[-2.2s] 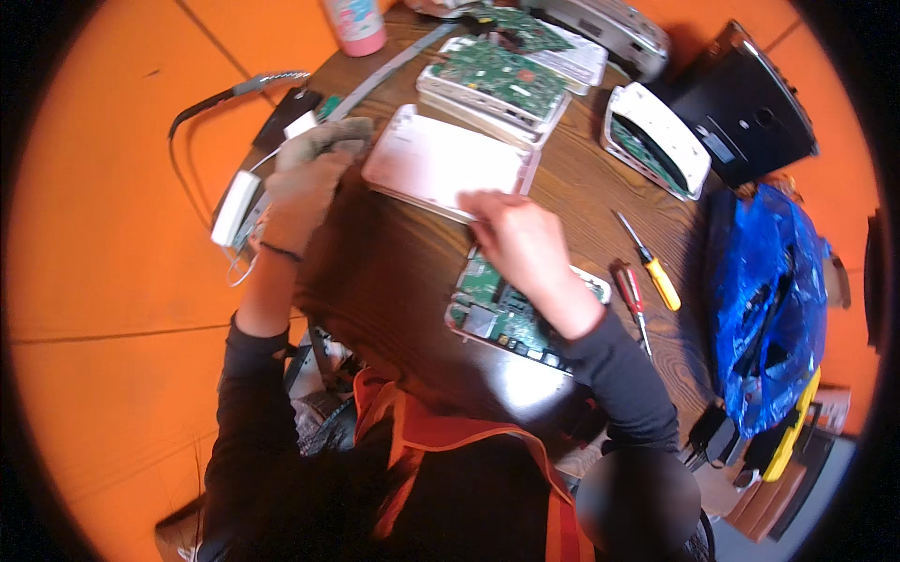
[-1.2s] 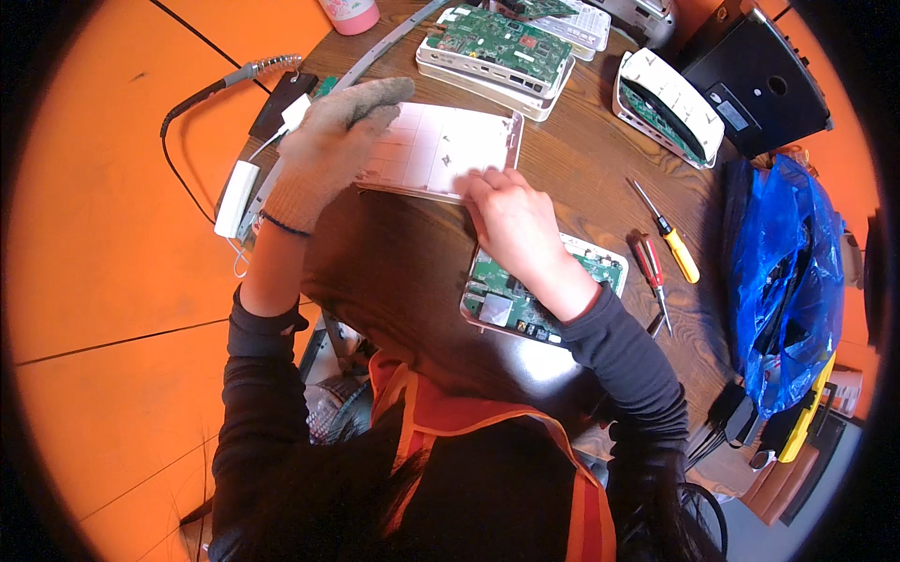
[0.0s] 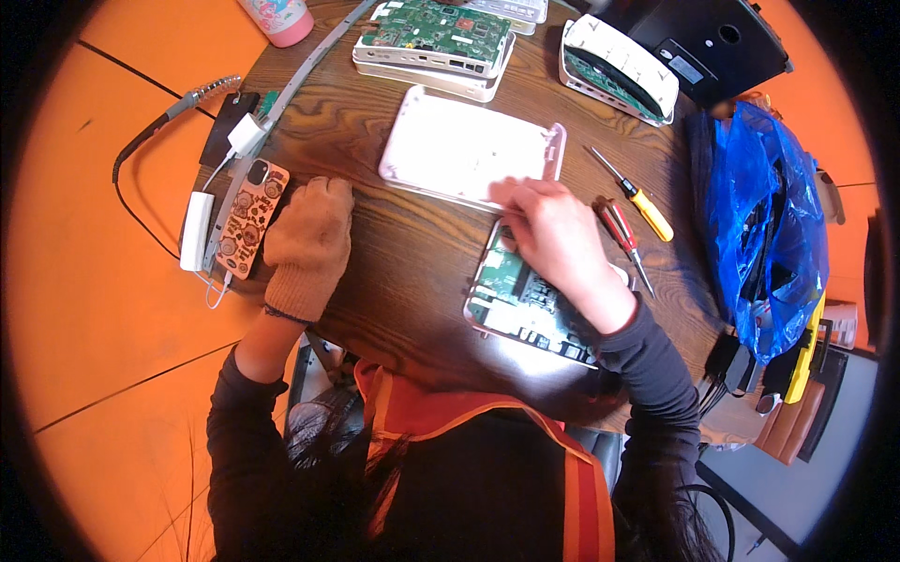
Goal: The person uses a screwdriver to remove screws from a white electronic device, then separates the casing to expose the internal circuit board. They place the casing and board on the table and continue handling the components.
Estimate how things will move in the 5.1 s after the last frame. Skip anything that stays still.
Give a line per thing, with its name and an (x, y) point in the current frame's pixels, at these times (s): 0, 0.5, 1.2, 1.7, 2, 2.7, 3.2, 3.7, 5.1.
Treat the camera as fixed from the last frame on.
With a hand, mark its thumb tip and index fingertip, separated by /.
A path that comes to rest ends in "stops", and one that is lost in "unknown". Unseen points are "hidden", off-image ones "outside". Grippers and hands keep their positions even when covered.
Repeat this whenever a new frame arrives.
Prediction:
white plastic top cover: (472, 150) (557, 149) (584, 131) (575, 130) (559, 144) (551, 147) (553, 155) stops
green circuit board: (532, 298) (532, 298) (532, 298) (532, 298) (532, 298) (532, 298) (532, 298) (570, 300) (524, 280)
white vented bottom casing: (532, 305) (532, 305) (532, 305) (532, 305) (532, 305) (532, 305) (532, 305) (569, 303) (524, 284)
red and black needle-nose pliers: (634, 354) (634, 354) (634, 354) (634, 354) (634, 354) (634, 354) (634, 354) (633, 345) (615, 341)
left hand: (338, 209)/(333, 201) (322, 213)/(332, 194) (527, 108)/(529, 99) (511, 137)/(519, 120) (484, 159)/(498, 146) (471, 165)/(492, 147) (455, 194)/(482, 150) (504, 331)/(525, 314) (494, 311)/(466, 278)
right hand: (515, 213)/(506, 200) (613, 203)/(611, 197) (637, 296)/(640, 266) (629, 334)/(633, 314) (626, 337)/(630, 318) (819, 321)/(831, 315) (820, 364)/(834, 353) (596, 391)/(641, 365) (609, 379)/(621, 351)

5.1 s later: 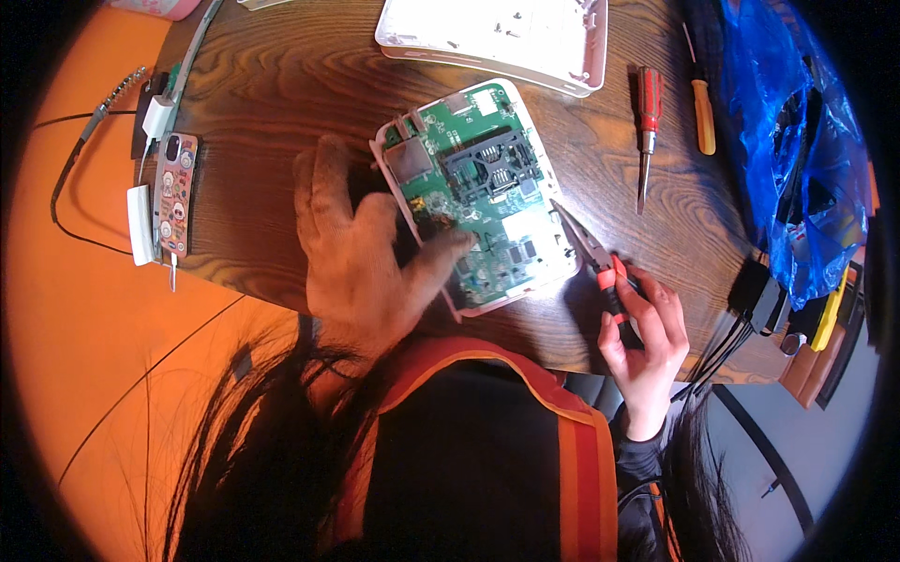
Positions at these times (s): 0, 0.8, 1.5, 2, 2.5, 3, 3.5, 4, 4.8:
green circuit board: (475, 194) (445, 210) (438, 208) (434, 210) (440, 219) (437, 219) (434, 211) (421, 188) (414, 185)
white vented bottom casing: (475, 200) (450, 215) (440, 212) (437, 215) (443, 224) (441, 225) (438, 217) (425, 195) (418, 192)
red-handled screwdriver: (647, 132) (649, 104) (658, 151) (633, 190) (581, 228) (608, 251) (585, 227) (608, 311) (574, 285)
red and black needle-nose pliers: (607, 271) (624, 256) stops
left hand: (442, 239)/(400, 202) (379, 197)/(366, 182) (365, 189)/(341, 147) (365, 186)/(344, 144) (367, 181)/(356, 142) (354, 174)/(344, 138) (354, 173)/(342, 138) (338, 155)/(325, 126) (332, 149)/(322, 121)
right hand: (607, 316)/(622, 280) (636, 102)/(666, 62) (687, 156)/(738, 142) (654, 209)/(695, 189) (597, 257)/(597, 231) (633, 279)/(631, 264) (626, 217)/(580, 254) (624, 333)/(623, 312) (587, 315)/(581, 283)

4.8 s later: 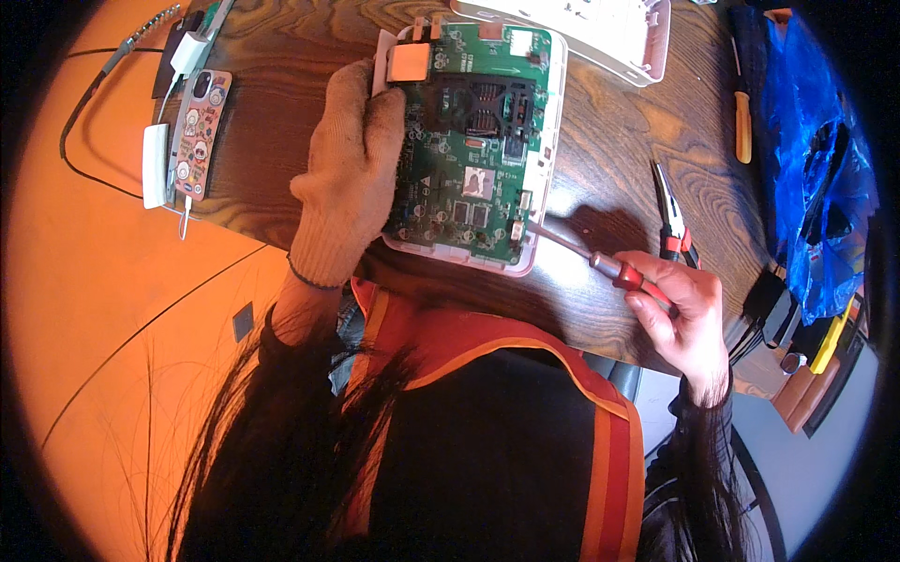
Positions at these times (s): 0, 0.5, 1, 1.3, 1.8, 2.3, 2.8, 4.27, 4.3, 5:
green circuit board: (468, 143) (467, 130) (480, 135) (529, 152) (558, 168) (690, 200) (688, 225) (563, 194) (545, 186) (435, 157)
white vented bottom casing: (472, 150) (473, 138) (482, 143) (529, 158) (555, 170) (509, 68) outside outside stops
red-handled screwdriver: (610, 267) (617, 264) (670, 199) (653, 214) (622, 240) (587, 268) (587, 268) hidden hidden (654, 168)
left hand: (389, 93)/(377, 67) (368, 102)/(359, 95) (397, 103)/(393, 84) (447, 123)/(427, 78) (483, 136)/(455, 81) (400, 17)/outside outside (489, 128)/(495, 79) (484, 156)/(493, 107) (310, 134)/(355, 117)
right hand: (623, 296)/(622, 264) (643, 273)/(617, 268) (695, 226)/(703, 194) (605, 208)/(615, 210) (612, 223)/(616, 228) (721, 261)/(716, 261) (710, 280)/(705, 279) (620, 242)/(622, 241) (592, 237)/(597, 236) (650, 214)/(649, 181)

